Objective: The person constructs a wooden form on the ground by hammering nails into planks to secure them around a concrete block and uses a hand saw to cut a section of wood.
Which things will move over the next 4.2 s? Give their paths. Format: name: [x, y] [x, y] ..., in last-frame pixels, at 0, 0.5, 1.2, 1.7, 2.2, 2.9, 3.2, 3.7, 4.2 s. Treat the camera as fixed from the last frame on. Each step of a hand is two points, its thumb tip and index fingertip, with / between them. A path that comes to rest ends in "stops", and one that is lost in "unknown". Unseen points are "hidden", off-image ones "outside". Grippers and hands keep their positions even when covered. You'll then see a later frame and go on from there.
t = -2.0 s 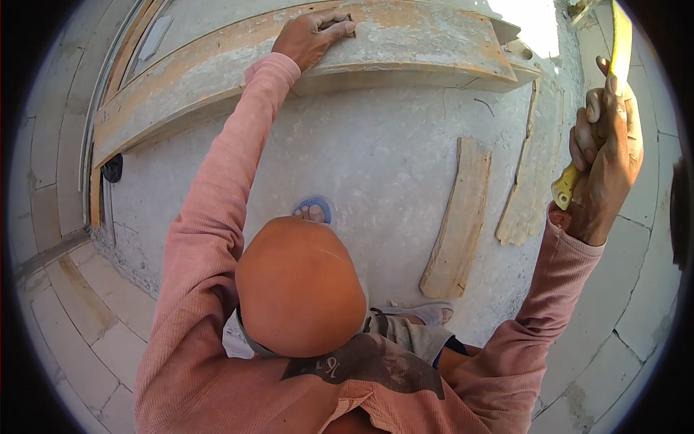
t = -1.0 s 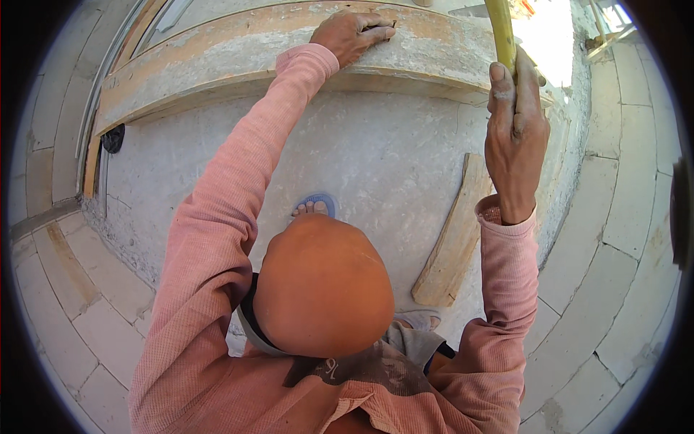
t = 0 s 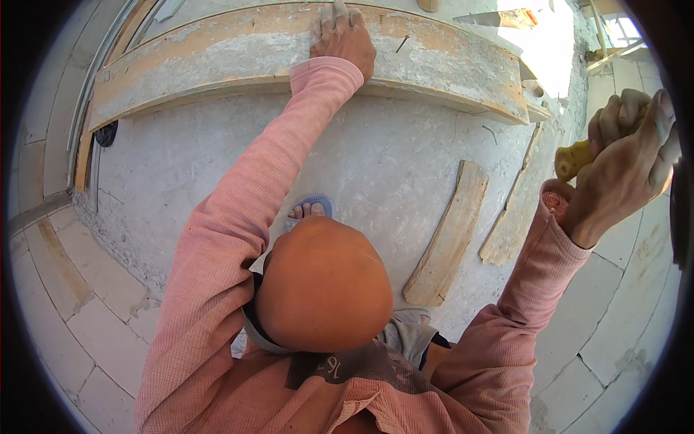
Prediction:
claw hammer with yellow handle: [618, 143] [613, 158] [463, 62] [519, 54] [534, 126] [460, 300] [465, 309] [475, 304] [463, 293]
short wooden plank: [448, 234] [448, 234] [448, 234] [448, 234] [448, 234] [448, 234] [448, 234] [434, 234] [417, 249]
left hand: [358, 32]/[350, 8] [353, 35]/[349, 7] [344, 34]/[335, 12] [344, 33]/[337, 12] [377, 49]/[377, 22] [405, 120]/[451, 102] [409, 227]/[452, 254] [398, 246]/[441, 215] [388, 267]/[430, 243]
right hand: [629, 87]/[606, 77] [594, 93]/[580, 90] [471, 89]/[471, 96] [505, 81]/[503, 102] [527, 162]/[522, 164] [459, 311]/[450, 320] [467, 326]/[467, 331] [482, 326]/[486, 326] [475, 304]/[484, 307]

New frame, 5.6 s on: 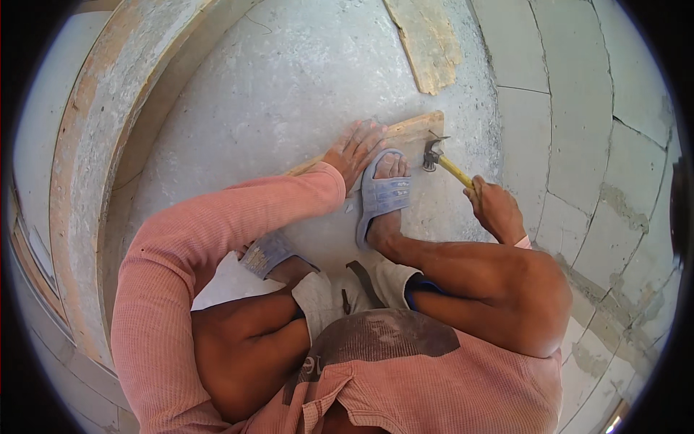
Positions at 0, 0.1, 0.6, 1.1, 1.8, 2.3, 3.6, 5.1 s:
claw hammer with yellow handle: [453, 170] [459, 170] [454, 186] [450, 215] [456, 180] [456, 180] hidden [64, 332]
short wooden plank: [363, 155] [367, 153] [337, 156] stops
dark metal nail: [435, 136] [441, 136] [447, 149] [456, 152] [465, 155] hidden [96, 329] hidden
left hand: [359, 188]/[384, 138] [358, 185]/[382, 139] [427, 146]/[429, 116] [413, 130]/[424, 108] [288, 128]/[307, 101] [270, 227]/[272, 203] [99, 321]/[94, 313] [79, 286]/[75, 275]
right hand: [471, 196]/[481, 192] [466, 193]/[478, 192] [455, 202]/[456, 226] [443, 226]/[447, 236] [471, 160]/[471, 165] [482, 143]/[483, 143] [426, 106]/[432, 107] [54, 138]/[108, 116]

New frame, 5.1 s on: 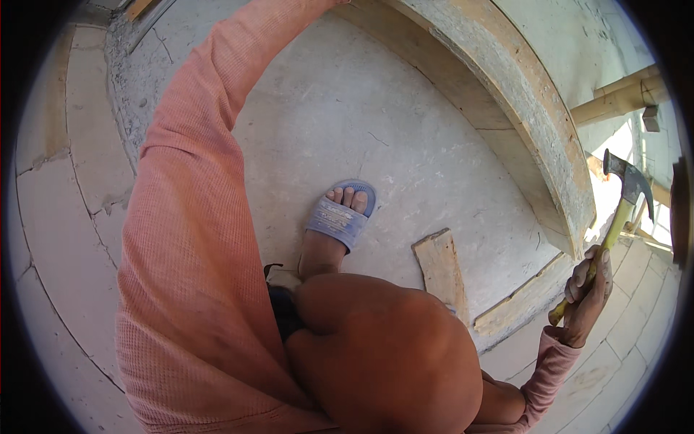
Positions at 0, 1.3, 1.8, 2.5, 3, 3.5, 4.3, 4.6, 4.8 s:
claw hammer with yellow handle: [616, 226] [576, 64] [548, 20] [506, 18] [524, 18] outside [519, 50] [505, 246] [500, 269]
left hand: outside outside outside outside outside outside outside outside/[311, 12] outside/[406, 31]
right hand: [607, 250]/[589, 252] [577, 102]/[561, 102] [522, 57]/[527, 50] [513, 48]/[518, 51] [569, 45]/[554, 58] [565, 18]/[567, 43] [531, 79]/[535, 119] [506, 273]/[519, 291] [496, 281]/[500, 302]

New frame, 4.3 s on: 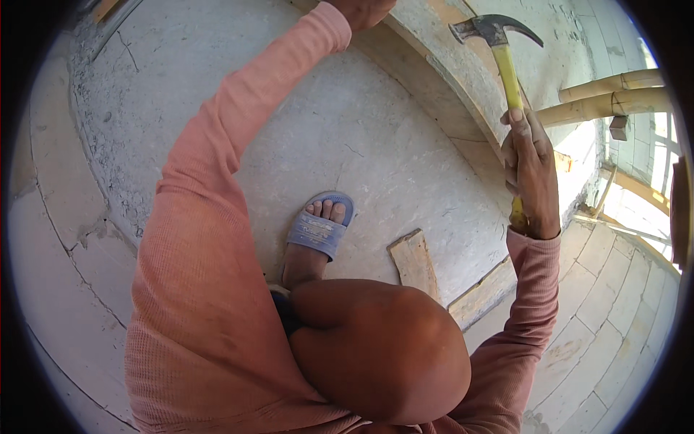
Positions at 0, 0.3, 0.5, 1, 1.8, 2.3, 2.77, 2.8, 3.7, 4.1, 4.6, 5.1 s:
claw hammer with yellow handle: [507, 81] [476, 250] [469, 263] [476, 249] stops
long wooden plank form: [445, 60] [445, 60] [445, 60] [465, 91] [464, 68] [457, 101] [439, 89] [444, 92] [483, 83] [488, 87] [493, 109] [484, 130]
pale concrete block: hidden hidden hidden hidden [544, 218] [544, 218] [544, 218] [544, 218] [551, 154] [540, 147] [568, 266] [472, 314]
left hand: outside [271, 3]/[291, 19] [406, 7]/[388, 43] [452, 5]/[431, 12] outside outside [468, 54]/[485, 18] [453, 57]/[484, 32] [485, 20]/outside [484, 18]/outside [479, 14]/outside [474, 37]/[474, 12]
right hand: [513, 108]/[511, 141] [479, 270]/[491, 284] [467, 273]/[473, 291] [542, 240]/[555, 237] [546, 201]/[540, 193] [533, 248]/[527, 244] [541, 232]/[532, 223] [542, 233]/[533, 224] [512, 145]/[537, 127] [507, 150]/[532, 120] [551, 282]/[571, 286] [476, 318]/[479, 329]

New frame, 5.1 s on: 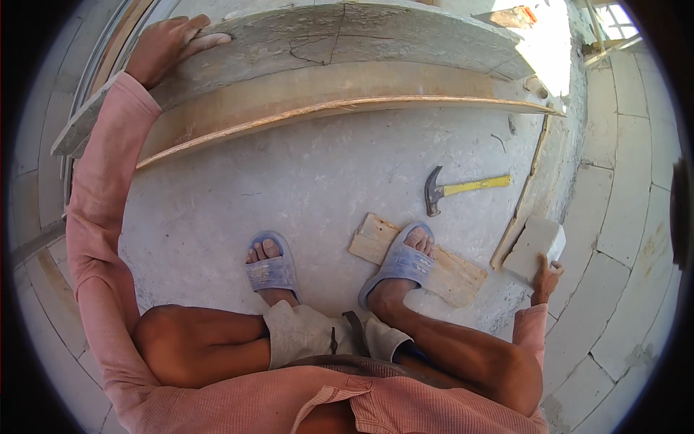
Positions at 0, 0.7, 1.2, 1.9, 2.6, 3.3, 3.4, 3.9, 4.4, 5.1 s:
long wooden plank form: [325, 76] [311, 107] [306, 109] [287, 114] [324, 109] [303, 110] [293, 116] [264, 130] [268, 136] [251, 139]
pale concrete block: [535, 251] [515, 266] stops
left hand: [213, 42]/[201, 26] [288, 71]/[281, 43] [286, 78]/[283, 68] [295, 74]/[311, 55] [348, 52]/[327, 41] [324, 68]/[311, 50] [295, 79]/[288, 56] [209, 119]/[207, 107] [196, 138]/[209, 115] [233, 105]/[215, 86]
right hand: [541, 254]/[554, 262] [518, 106]/[531, 76] [391, 52]/[389, 33] [326, 83]/[298, 68] [418, 107]/[441, 110] [435, 125]/[424, 107] [439, 125]/[429, 108] [446, 127]/[434, 112] [451, 145]/[428, 126] [448, 125]/[441, 110]

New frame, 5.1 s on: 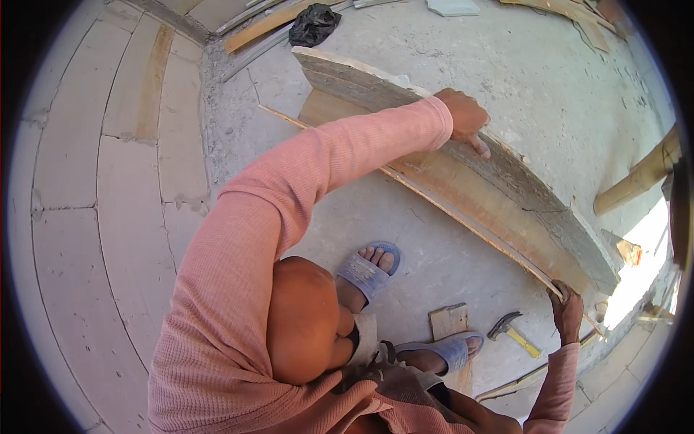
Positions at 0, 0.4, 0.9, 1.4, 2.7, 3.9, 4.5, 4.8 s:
long wooden plank form: [461, 184] [460, 171] [453, 172] [454, 177] [445, 177] [485, 207] [508, 220] [519, 221]
left hand: [485, 158]/[476, 124] [488, 158]/[471, 127] [484, 158]/[470, 127] [481, 154]/[469, 121] [316, 83]/[319, 71] [452, 136]/[470, 89] [490, 158]/[490, 144] [481, 154]/[483, 136]
right hand: [552, 294]/[556, 282] [551, 294]/[554, 279] [549, 292]/[552, 279] [549, 292]/[552, 278] [549, 296]/[552, 281] [546, 293]/[550, 280] [607, 355]/[609, 356] [562, 377]/[560, 383]

